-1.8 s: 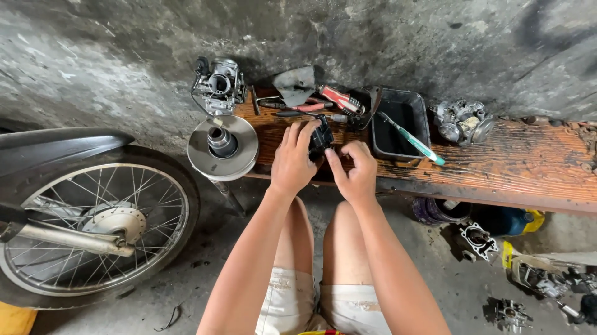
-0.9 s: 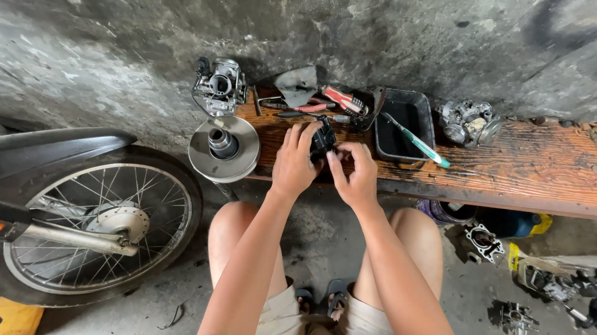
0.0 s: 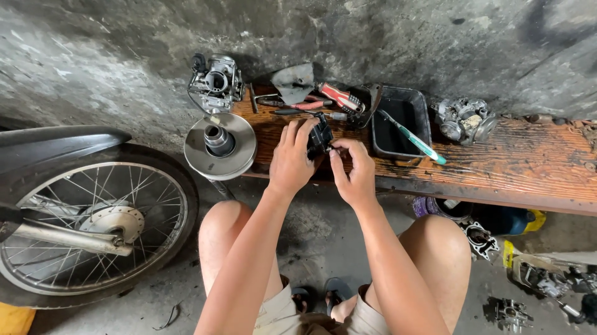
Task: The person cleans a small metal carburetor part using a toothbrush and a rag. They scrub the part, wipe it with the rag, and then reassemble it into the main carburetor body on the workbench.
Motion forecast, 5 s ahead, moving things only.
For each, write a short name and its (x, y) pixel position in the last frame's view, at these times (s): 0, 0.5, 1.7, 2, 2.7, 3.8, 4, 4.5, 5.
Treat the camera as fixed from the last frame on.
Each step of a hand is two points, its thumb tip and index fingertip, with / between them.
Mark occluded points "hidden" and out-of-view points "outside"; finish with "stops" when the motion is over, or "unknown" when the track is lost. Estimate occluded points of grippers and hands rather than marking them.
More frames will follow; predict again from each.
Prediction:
black caliper-like metal housing: (319, 135) (318, 134) (318, 134) (316, 132) (313, 132) (324, 122) (321, 120) (317, 121) (326, 122)
left hand: (320, 152)/(315, 120) (315, 156)/(317, 118) (322, 152)/(311, 115) (323, 151)/(309, 114) (324, 147)/(305, 114) (308, 113)/(329, 125) (306, 111)/(302, 101) (305, 123)/(299, 121) (315, 137)/(299, 113)
right hand: (334, 152)/(333, 149) (332, 149)/(330, 146) (331, 156)/(340, 147) (330, 156)/(338, 149) (332, 157)/(335, 151) (317, 147)/(343, 105) (320, 145)/(342, 101) (318, 142)/(327, 106) (333, 145)/(334, 110)

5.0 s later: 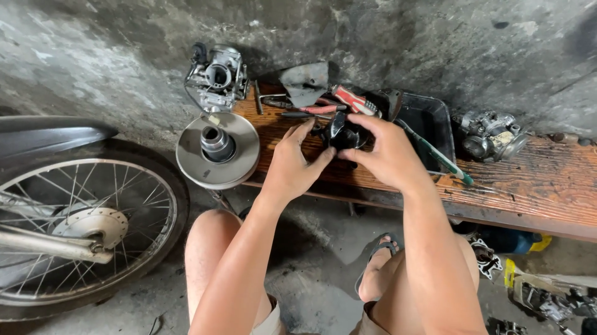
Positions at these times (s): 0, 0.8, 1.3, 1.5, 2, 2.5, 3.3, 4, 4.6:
black caliper-like metal housing: (343, 134) (357, 128) stops
curved metal bracket: (396, 107) (396, 107) (396, 107) (385, 109) (380, 111) (394, 99) (430, 100) (434, 100) (438, 105)
grey rag: (306, 83) (306, 83) (306, 83) (306, 83) (306, 83) (306, 83) (306, 83) (314, 51) (397, 123)
left hand: (330, 150)/(312, 121) (341, 152)/(315, 115) (329, 133)/(323, 119) (327, 134)/(322, 124) (331, 135)/(327, 127) (327, 133)/(328, 127) (311, 92)/(302, 63) (303, 46)/(305, 26) (395, 102)/(384, 96)
right hand: (346, 158)/(349, 120) (390, 121)/(395, 110) (388, 125)/(402, 109) (385, 123)/(390, 112) (378, 120)/(384, 114) (393, 109)/(396, 105) (415, 113)/(415, 108) (417, 119)/(416, 109) (424, 126)/(419, 118)

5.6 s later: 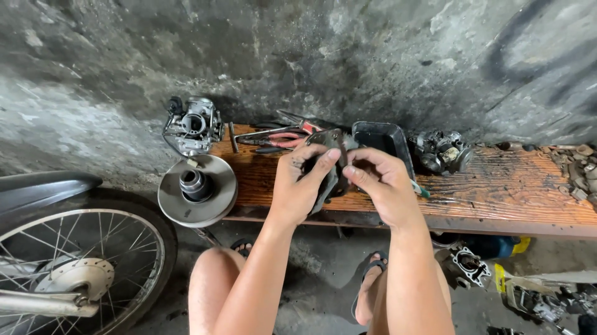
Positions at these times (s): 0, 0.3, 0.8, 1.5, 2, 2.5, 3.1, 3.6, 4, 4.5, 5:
curved metal bracket: (337, 156) (339, 160) (335, 157) (348, 141) (336, 152) (350, 146) (352, 151) (341, 150) (341, 139) (341, 137) (320, 125)
grey rag: (328, 181) (331, 183) (369, 156) (368, 122) (344, 132) (358, 125) (372, 133) (348, 127) (357, 134) (357, 133) (336, 135)
left hand: (333, 149)/(337, 160) (330, 150)/(334, 166) (340, 159)/(347, 147) (353, 146)/(359, 125) (347, 154)/(353, 147) (352, 149)/(363, 140) (339, 166)/(357, 134) (341, 174)/(356, 133) (339, 161)/(352, 135) (350, 124)/(339, 108) (314, 122)/(319, 99)
right hand: (351, 169)/(349, 163) (351, 166)/(351, 147) (391, 143)/(386, 145) (354, 111)/(359, 110) (347, 131)/(343, 135) (355, 121)/(356, 121) (360, 121)/(363, 122) (351, 127)/(346, 126) (360, 131)/(354, 131) (359, 134)/(355, 133) (338, 146)/(335, 145)

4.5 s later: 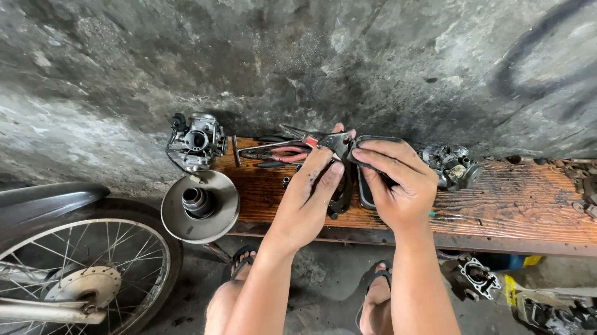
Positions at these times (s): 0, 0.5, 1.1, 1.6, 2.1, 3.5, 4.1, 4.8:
curved metal bracket: (343, 163) (322, 148) (290, 147) (296, 144) (289, 144) (300, 142) (296, 140) (305, 143)
grey rag: (360, 156) (339, 157) (336, 201) (324, 189) (328, 208) (325, 207) (317, 208) (319, 204)
left hand: (351, 153)/(341, 131) (317, 145)/(321, 121) (267, 137)/(267, 113) (275, 142)/(269, 114) (266, 138)/(259, 110) (304, 146)/(305, 129) (300, 141)/(300, 127) (308, 146)/(302, 124)
right hand: (362, 157)/(358, 156) (341, 169)/(338, 167) (326, 185)/(323, 181) (313, 186)/(308, 180) (320, 193)/(315, 188) (330, 186)/(326, 175) (324, 198)/(320, 185) (324, 168)/(312, 176)

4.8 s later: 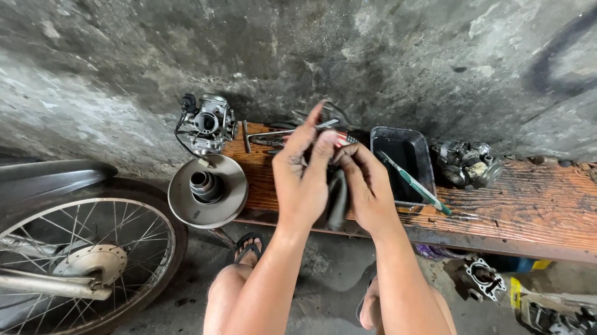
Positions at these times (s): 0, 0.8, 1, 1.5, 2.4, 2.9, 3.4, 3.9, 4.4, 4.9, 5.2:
curved metal bracket: (328, 130) (310, 140) (307, 137) (311, 124) (358, 135) (352, 135) (353, 133) (357, 137) (363, 116) (368, 126) (368, 136)
grey rag: (337, 195) (343, 175) (338, 171) (358, 157) (430, 156) (444, 145) (448, 141) (412, 138) (423, 109) (395, 117) (397, 121)
left hand: (332, 133)/(326, 109) (301, 127)/(299, 114) (299, 122)/(298, 113) (296, 113)/(294, 103) (353, 118)/(350, 110) (349, 115)/(344, 106) (349, 114)/(346, 105) (358, 118)/(353, 107) (368, 122)/(361, 99) (372, 130)/(375, 105) (374, 138)/(377, 113)
right hand: (344, 158)/(331, 165) (363, 146)/(358, 142) (365, 138)/(360, 131) (358, 144)/(354, 126) (443, 112)/(430, 146) (427, 121)/(424, 152) (431, 122)/(427, 150) (427, 128)/(403, 112) (431, 113)/(451, 94) (412, 116)/(408, 117) (386, 130)/(399, 114)

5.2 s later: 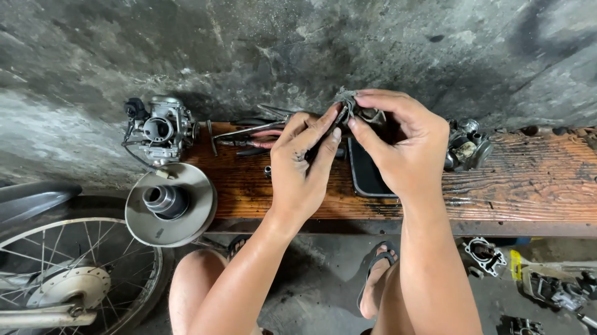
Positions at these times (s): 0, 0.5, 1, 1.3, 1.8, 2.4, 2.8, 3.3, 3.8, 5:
curved metal bracket: (328, 130) (347, 154) (317, 141) (318, 131) (346, 137) (322, 127) (321, 117) (335, 136) (288, 123) (283, 163)
grey rag: (359, 110) (373, 145) (377, 129) (355, 127) (381, 141) (429, 121) (381, 128) (356, 146) (384, 125) (355, 138)
left hand: (335, 132)/(335, 103) (343, 163)/(348, 136) (323, 148)/(318, 121) (322, 136)/(320, 107) (347, 147)/(345, 121) (328, 134)/(325, 109) (315, 134)/(317, 110) (342, 143)/(340, 127) (284, 120)/(278, 119) (302, 172)/(319, 126)
right hand: (349, 121)/(360, 102) (377, 139)/(380, 135) (402, 111)/(400, 105) (352, 136)/(366, 111) (394, 110)/(397, 109) (461, 96)/(456, 73) (391, 107)/(403, 86) (374, 111)/(360, 103) (405, 95)/(405, 84) (376, 140)/(356, 112)

